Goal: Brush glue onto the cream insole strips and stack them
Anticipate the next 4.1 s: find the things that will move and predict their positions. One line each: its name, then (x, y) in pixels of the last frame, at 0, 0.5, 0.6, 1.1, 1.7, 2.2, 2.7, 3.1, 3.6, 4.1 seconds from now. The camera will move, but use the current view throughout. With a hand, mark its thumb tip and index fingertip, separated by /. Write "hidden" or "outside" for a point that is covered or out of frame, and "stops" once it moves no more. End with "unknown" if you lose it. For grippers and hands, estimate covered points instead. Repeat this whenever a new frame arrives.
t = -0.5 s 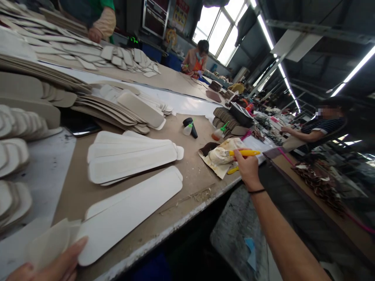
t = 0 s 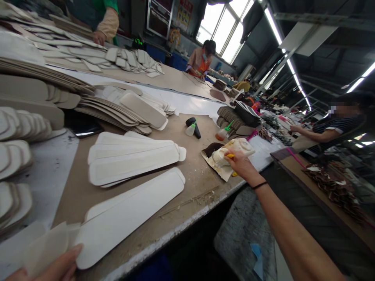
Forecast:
yellow-handled glue brush: (231, 157) (214, 171) (209, 176) (134, 216) (174, 193) (167, 205) (99, 261) (87, 262) (95, 265) (105, 262)

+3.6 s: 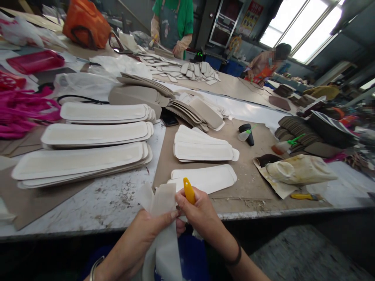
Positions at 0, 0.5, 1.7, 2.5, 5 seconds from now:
yellow-handled glue brush: (191, 199) (195, 201) (201, 205) (219, 193) (244, 186)
bunch of translucent backing strips: (163, 222) (168, 218) (160, 215) (146, 215) hidden
cream insole strip: (204, 181) (204, 181) (204, 181) (204, 181) (192, 195)
translucent backing strip: hidden hidden (177, 220) (211, 207) (191, 196)
left hand: (183, 209)/(184, 209) (189, 202)/(182, 203) (185, 204)/(181, 206) (167, 199)/(161, 202) unknown
right hand: (175, 197)/(179, 204) (178, 195)/(183, 205) (186, 192)/(188, 202) (203, 193)/(208, 200) (236, 182)/(238, 188)

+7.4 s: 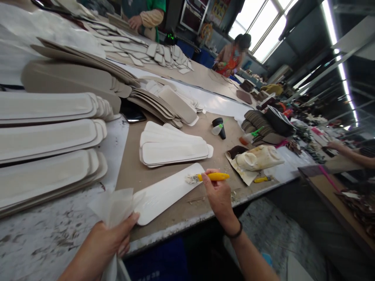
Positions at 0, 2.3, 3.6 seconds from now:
yellow-handled glue brush: (207, 178) (239, 195) (152, 193)
bunch of translucent backing strips: (114, 222) (94, 251) (114, 241)
translucent backing strip: hidden (228, 214) (176, 201)
left hand: (144, 208)/(133, 229) (134, 227)/(130, 229) (139, 201)/(127, 233)
right hand: (204, 173)/(204, 175) (226, 183)/(226, 187) (150, 201)/(154, 196)

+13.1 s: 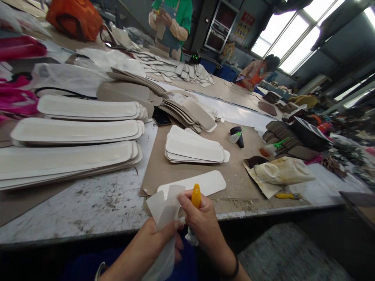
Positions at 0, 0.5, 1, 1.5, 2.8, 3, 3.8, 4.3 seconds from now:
yellow-handled glue brush: (195, 209) (210, 212) (203, 194) (178, 184) (222, 183) (222, 183) (238, 186) (237, 181)
bunch of translucent backing strips: (163, 226) (158, 227) (144, 216) (142, 210) (148, 196) (150, 195) (145, 199) (141, 186)
cream insole strip: (192, 187) (192, 187) (192, 187) (192, 187) (192, 187) (192, 187) (193, 190) (193, 174)
translucent backing strip: (168, 220) (182, 224) (199, 208) (193, 196) (186, 194) (185, 193) (191, 191) (192, 176)
left hand: (184, 216)/(181, 243) (178, 221)/(174, 231) (166, 198)/(158, 217) (162, 196)/(159, 211) (164, 197)/(155, 220) (164, 196)/(155, 221) (165, 193)/(151, 218) (164, 168)/(147, 185)
right hand: (181, 193)/(180, 198) (203, 192)/(203, 195) (190, 195)/(197, 202) (171, 188)/(175, 190) (215, 182)/(217, 183) (214, 181)/(217, 183) (221, 178)/(226, 185) (225, 170)/(231, 178)

